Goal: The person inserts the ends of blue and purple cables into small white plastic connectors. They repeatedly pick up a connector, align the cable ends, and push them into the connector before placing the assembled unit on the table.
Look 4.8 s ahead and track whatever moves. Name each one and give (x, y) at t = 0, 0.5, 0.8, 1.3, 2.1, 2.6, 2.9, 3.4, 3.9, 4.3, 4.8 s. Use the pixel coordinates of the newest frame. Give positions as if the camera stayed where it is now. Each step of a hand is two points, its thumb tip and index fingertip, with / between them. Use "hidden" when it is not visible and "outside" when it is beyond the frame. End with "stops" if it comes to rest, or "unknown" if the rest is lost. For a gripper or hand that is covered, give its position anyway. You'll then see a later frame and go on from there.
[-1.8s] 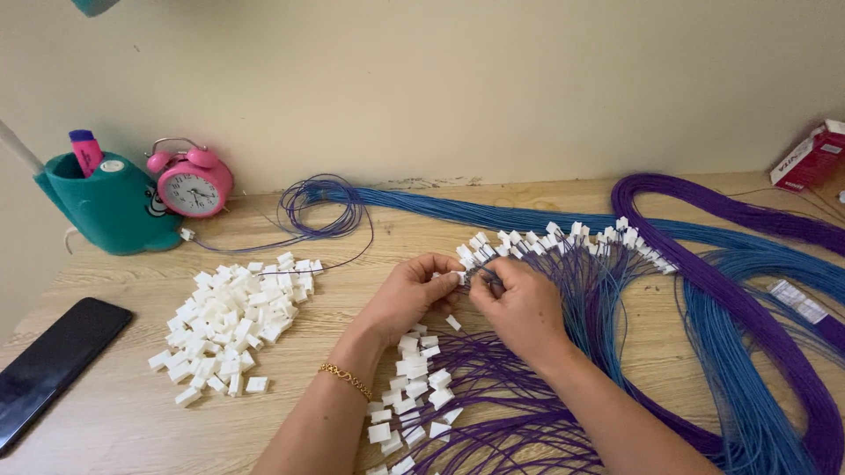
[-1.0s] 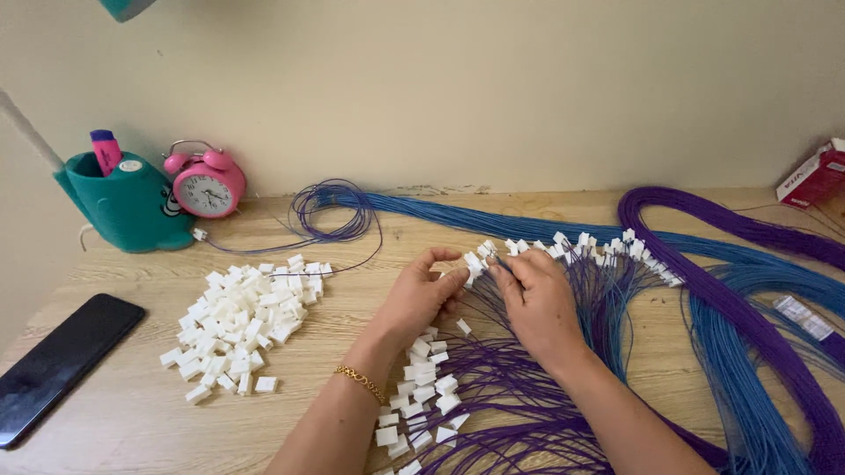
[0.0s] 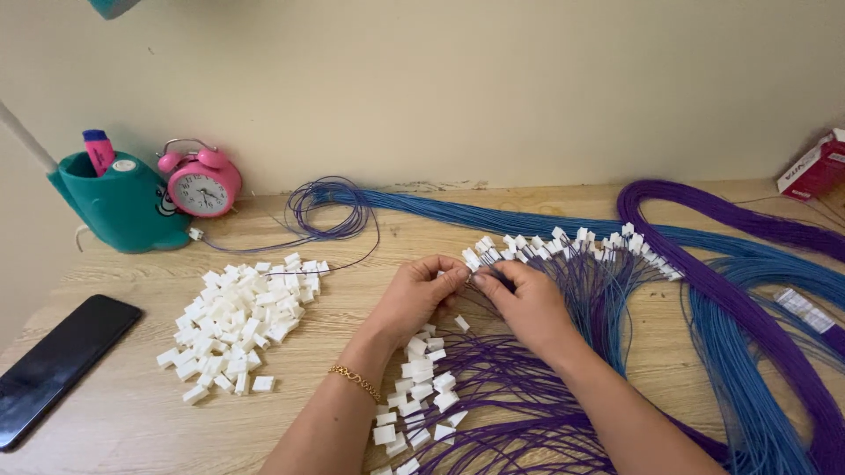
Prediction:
left hand: (466, 272)/(466, 275) (454, 270)/(464, 262) (453, 266)/(465, 262) (453, 253)/(467, 273) (456, 252)/(469, 277) (459, 252)/(470, 279) (458, 254)/(469, 280) (465, 259)/(471, 282) stops

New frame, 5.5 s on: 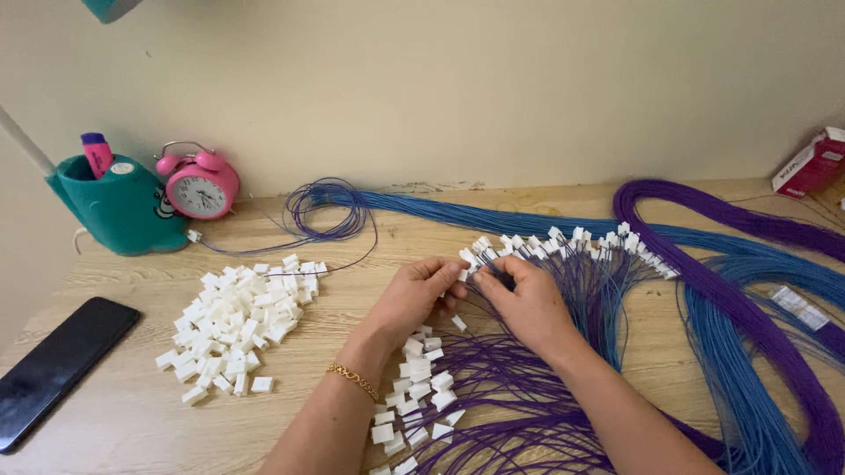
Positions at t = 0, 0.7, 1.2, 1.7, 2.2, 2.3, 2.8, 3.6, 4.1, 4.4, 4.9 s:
left hand: (458, 262)/(467, 273) (464, 267)/(466, 264) (462, 266)/(466, 268) (463, 267)/(465, 272) (459, 274)/(463, 271) (459, 272)/(460, 262) (450, 266)/(458, 259) stops

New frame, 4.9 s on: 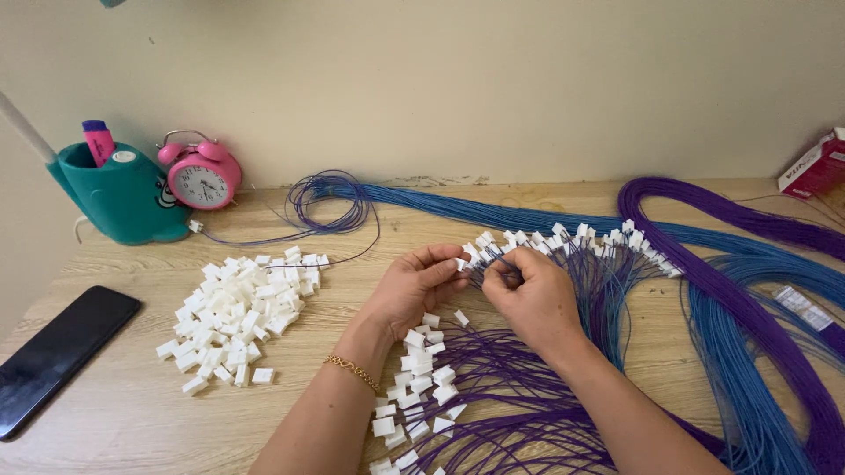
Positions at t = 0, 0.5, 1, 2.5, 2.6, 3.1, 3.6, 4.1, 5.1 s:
small white connector with cable: (461, 317) (461, 317) (461, 317) (461, 317) (461, 317) (461, 317) (462, 318) (459, 293) (458, 302)
left hand: (455, 264)/(459, 252) (456, 265)/(459, 252) (459, 266)/(461, 253) (465, 274)/(464, 262) (464, 274)/(463, 261) (469, 282)/(468, 259) (466, 332)/(471, 299) (464, 307)/(466, 287) (457, 298)/(462, 286)
right hand: (491, 276)/(496, 276) (492, 275)/(495, 277) (491, 276)/(496, 277) (484, 280)/(489, 279) (484, 281)/(486, 279) (464, 286)/(461, 275) (484, 279)/(476, 277) (486, 300)/(484, 298) (491, 304)/(491, 303)

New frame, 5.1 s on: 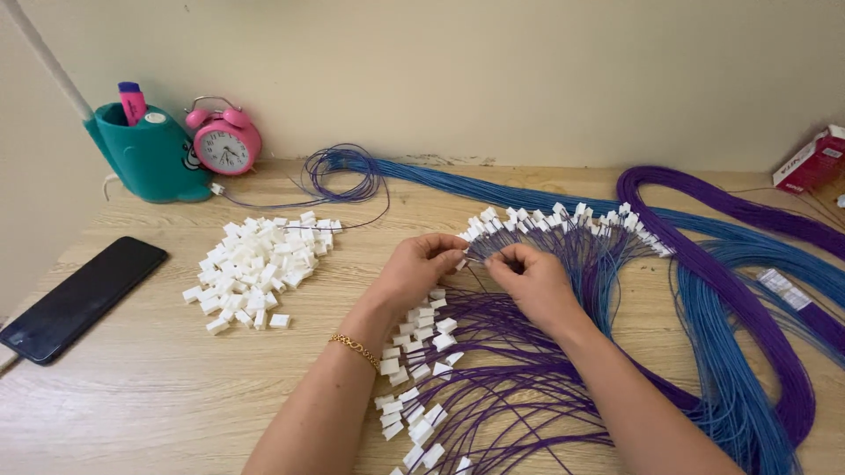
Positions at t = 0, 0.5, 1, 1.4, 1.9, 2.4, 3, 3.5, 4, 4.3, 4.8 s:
small white connector with cable: (461, 263) (461, 260) (460, 263) (461, 263) (461, 263) (466, 264) (465, 263) (466, 265) (465, 261) (462, 251) (469, 246)
left hand: (461, 259)/(465, 249) (461, 259)/(466, 244) (459, 266)/(463, 245) (458, 265)/(462, 243) (460, 266)/(463, 243) (466, 270)/(468, 244) (464, 263)/(465, 239) (465, 262)/(465, 240) (464, 262)/(462, 243) (452, 251)/(456, 237) (456, 271)/(452, 274)
right hand: (491, 266)/(492, 266) (490, 265)/(493, 263) (489, 270)/(492, 269) (488, 269)/(490, 271) (488, 268)/(490, 270) (483, 269)/(488, 271) (482, 267)/(483, 274) (480, 268)/(481, 269) (477, 251)/(475, 247) (471, 265)/(468, 265) (493, 252)/(486, 256)

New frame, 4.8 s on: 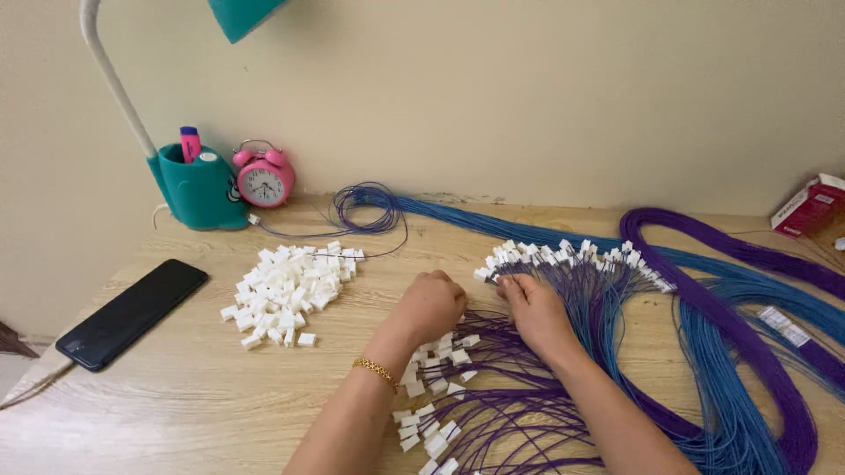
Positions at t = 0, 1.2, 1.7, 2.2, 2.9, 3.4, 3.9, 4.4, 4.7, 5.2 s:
small white connector with cable: hidden (455, 290) (461, 282) (468, 280) (474, 280) (480, 287) (495, 281) stops
left hand: (469, 300)/(465, 303) (462, 291)/(465, 286) (466, 292)/(472, 273) (467, 284)/(473, 262) (472, 284)/(473, 259) (480, 290)/(483, 265) (469, 287)/(475, 275) (489, 330)/(485, 312) (480, 337)/(481, 328) (507, 328)/(493, 326)
right hand: (504, 282)/(497, 286) (487, 295)/(485, 293) (492, 290)/(491, 287) (500, 290)/(499, 287) (495, 291)/(498, 289) (493, 291)/(494, 292) (525, 279)/(528, 277) (499, 302)/(501, 292) (529, 300)/(530, 295) (560, 385)/(553, 372)

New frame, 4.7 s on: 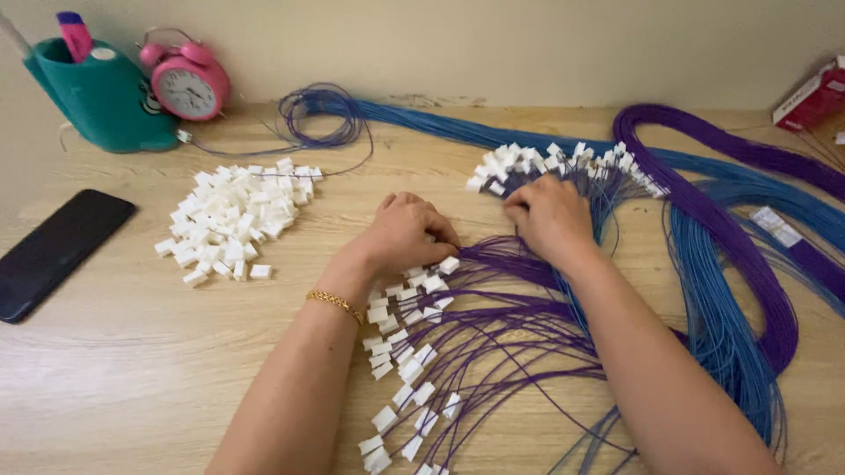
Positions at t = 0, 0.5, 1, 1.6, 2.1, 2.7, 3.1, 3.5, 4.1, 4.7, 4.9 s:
bunch of loose blue cables: hidden outside outside outside (595, 377) (553, 275) (539, 259) (534, 244) stops
left hand: (456, 255)/(457, 245) (485, 242)/(470, 242) (485, 278)/(471, 250) (476, 273)/(466, 249) (475, 273)/(464, 249) (464, 227)/(470, 191) (427, 130)/(451, 107) (405, 112)/(453, 104) (503, 197)/(499, 195) (469, 152)/(475, 139) (457, 135)/(476, 136)
right hand: (510, 211)/(512, 206) (543, 302)/(535, 288) outside/(556, 470) outside (635, 385)/(566, 401) (525, 253)/(541, 279) (516, 251)/(527, 267) (502, 216)/(493, 241) (502, 222)/(501, 240) (505, 221)/(491, 232) (503, 221)/(488, 230)

